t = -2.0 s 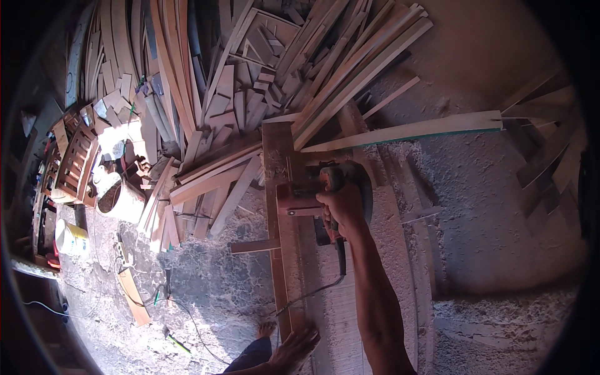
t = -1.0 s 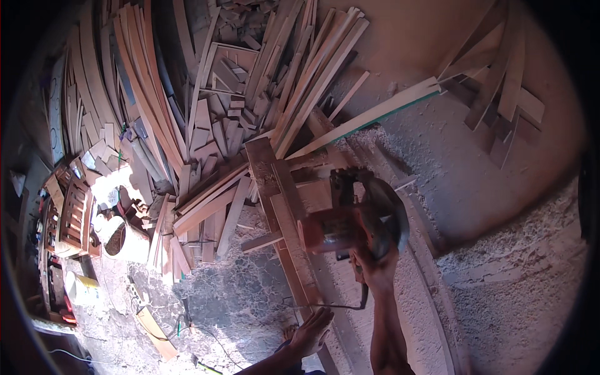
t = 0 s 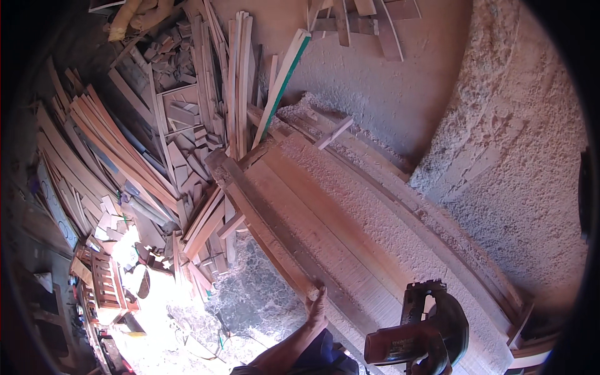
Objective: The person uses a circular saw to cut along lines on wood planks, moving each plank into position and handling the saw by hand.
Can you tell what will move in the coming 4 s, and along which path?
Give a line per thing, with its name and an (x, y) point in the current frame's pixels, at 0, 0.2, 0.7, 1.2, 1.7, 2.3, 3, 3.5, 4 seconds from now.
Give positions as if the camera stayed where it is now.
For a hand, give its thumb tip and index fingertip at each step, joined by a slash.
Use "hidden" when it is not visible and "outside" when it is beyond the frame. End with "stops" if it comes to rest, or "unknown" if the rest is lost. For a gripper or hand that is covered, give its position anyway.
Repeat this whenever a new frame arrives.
red circular saw: (424, 333) (429, 337) outside outside outside outside (453, 346) (461, 358) (467, 366)
long pale wood strip: (309, 289) (311, 298) (327, 329) (347, 344) (350, 350) outside stops
left hand: (322, 289)/(315, 282) (319, 287)/(309, 285) (306, 321)/(327, 322) (346, 326)/(365, 324) (347, 323)/(360, 323) outside/(442, 373) (421, 358)/(431, 346) (455, 342)/(452, 331) (470, 351)/(473, 335)
right hand: (412, 345)/(419, 331) (422, 361)/(430, 349) outside outside outside outside outside/(434, 374) outside/(430, 372) outside

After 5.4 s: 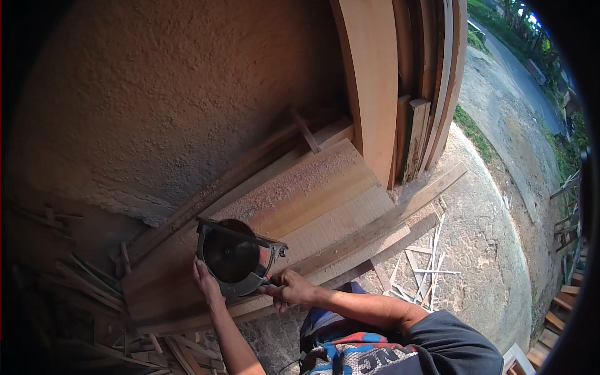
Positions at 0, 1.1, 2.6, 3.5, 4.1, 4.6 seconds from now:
left hand: (196, 261)/(197, 257) (204, 259)/(202, 249) (208, 265)/(200, 256) (209, 266)/(202, 257) (206, 264)/(201, 256) (210, 260)/(203, 252)
right hand: (262, 289)/(270, 292) (290, 283)/(275, 279) (285, 269)/(271, 273) (281, 270)/(271, 272) (280, 284)/(280, 276) (277, 284)/(288, 281)

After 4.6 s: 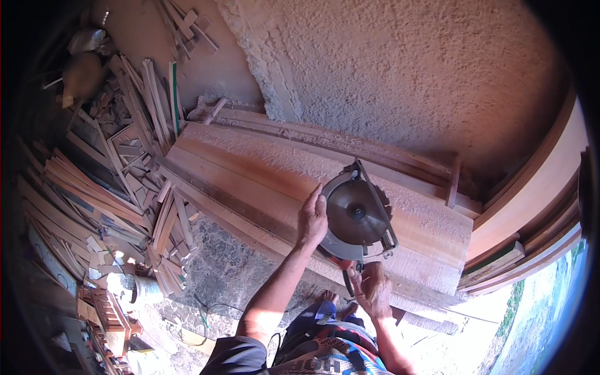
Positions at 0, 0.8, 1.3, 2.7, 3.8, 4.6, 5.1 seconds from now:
red circular saw: (355, 216) (355, 215) (353, 217) (498, 292) (479, 287) (477, 288) (478, 304)
left hand: (322, 196)/(320, 183) (326, 196)/(324, 184) (326, 196)/(330, 187) (362, 236)/(340, 221) (378, 271)/(336, 271) (381, 265)/(345, 264) (348, 288)/(326, 288)
right hand: (357, 269)/(363, 274) (369, 266)/(353, 266) (322, 254)/(319, 236) (503, 318)/(508, 304) (489, 307)/(485, 294) (490, 303)/(486, 291) (495, 317)/(497, 290)

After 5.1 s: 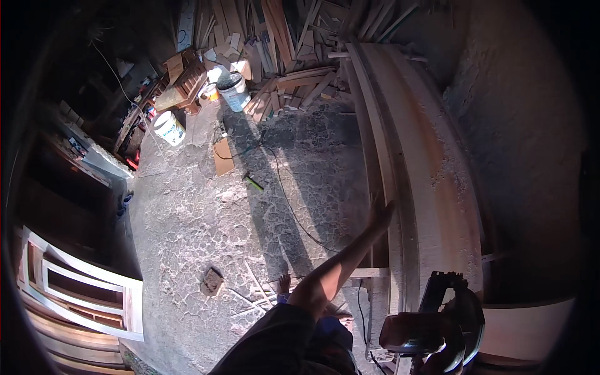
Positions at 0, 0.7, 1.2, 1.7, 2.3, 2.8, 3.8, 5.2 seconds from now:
red circular saw: (436, 328) (296, 241) (247, 262) (252, 273) (200, 245) (164, 230) (161, 236) (217, 275)
rough brown stone block: (212, 280) (212, 280) (212, 280) (212, 280) (195, 264) (181, 223) (200, 211) (243, 220)
left hand: (386, 205)/(375, 189) (228, 296)/(227, 296) (221, 313)/(225, 315) (230, 294)/(237, 296) (176, 270)/(177, 272) (157, 249)/(164, 240) (183, 265)/(183, 252) (201, 243)/(214, 241)
right hand: (429, 359)/(455, 339) (297, 259)/(313, 241) (247, 268)/(252, 254) (253, 281)/(255, 272) (201, 251)/(201, 242) (172, 257)/(175, 251) (175, 275)/(179, 273) (216, 308)/(229, 305)

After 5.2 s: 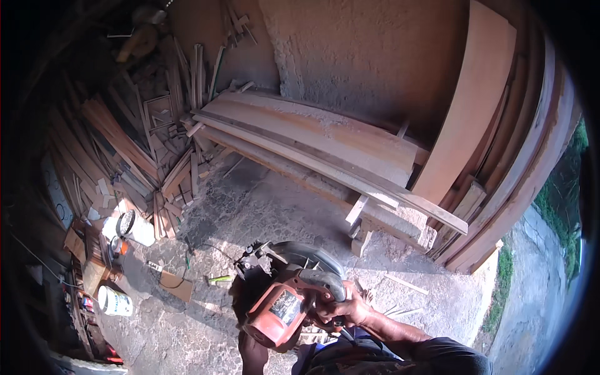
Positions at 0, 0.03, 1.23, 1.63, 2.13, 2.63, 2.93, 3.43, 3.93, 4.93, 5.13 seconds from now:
red circular saw: (291, 292) (295, 290) (436, 154) (424, 175) (422, 182) (420, 181) (420, 184) (420, 184) (420, 185) (407, 179) (403, 175)
rough brown stone block: (243, 298) (243, 294) (274, 324) stops
left hand: (243, 325)/(249, 315) (242, 327)/(247, 318) (310, 225)/(304, 234) (309, 188)/(300, 188) (348, 189)/(329, 168) (348, 192)/(326, 170) (349, 192)/(326, 169) (349, 192)/(325, 171) (349, 192)/(326, 171) (351, 191)/(329, 166) (352, 190)/(329, 166)
right hand: (322, 312)/(324, 298) (325, 310)/(326, 295) (442, 161)/(436, 148) (434, 184)/(433, 175) (436, 193)/(432, 185) (433, 193)/(427, 186) (435, 195)/(429, 189) (435, 195)/(431, 189) (436, 197)/(434, 192) (422, 190)/(418, 185) (416, 186)/(412, 181)

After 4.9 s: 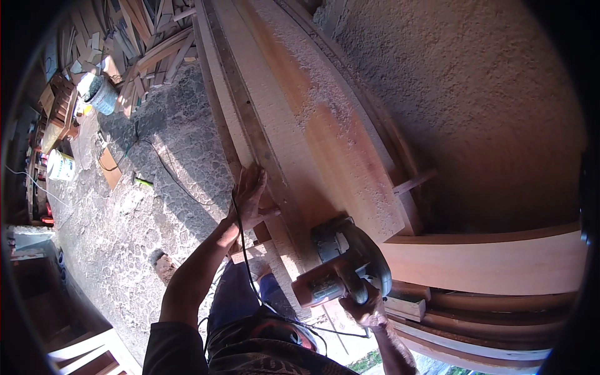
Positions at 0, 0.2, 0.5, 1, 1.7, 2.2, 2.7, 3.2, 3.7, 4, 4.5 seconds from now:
red circular saw: (344, 268) (342, 261) (337, 250) (329, 230) (317, 200) (308, 179) (295, 152) (285, 133) (279, 114) (273, 103) (266, 88)
left hand: (276, 212)/(263, 168) (277, 213)/(264, 168) (276, 214)/(263, 171) (263, 203)/(257, 167) (228, 147)/(221, 117) (238, 142)/(237, 114) (234, 148)/(237, 116) (207, 158)/(210, 140) (222, 98)/(221, 72) (223, 98)/(224, 74) (223, 99)/(223, 77)
right hand: (342, 301)/(347, 288) (339, 294)/(343, 279) (333, 282)/(338, 264) (324, 261)/(331, 249) (310, 232)/(317, 215) (298, 209)/(308, 195) (286, 179)/(297, 170) (278, 155)/(288, 144) (269, 134)/(279, 126) (263, 121)/(273, 112) (257, 105)/(267, 99)

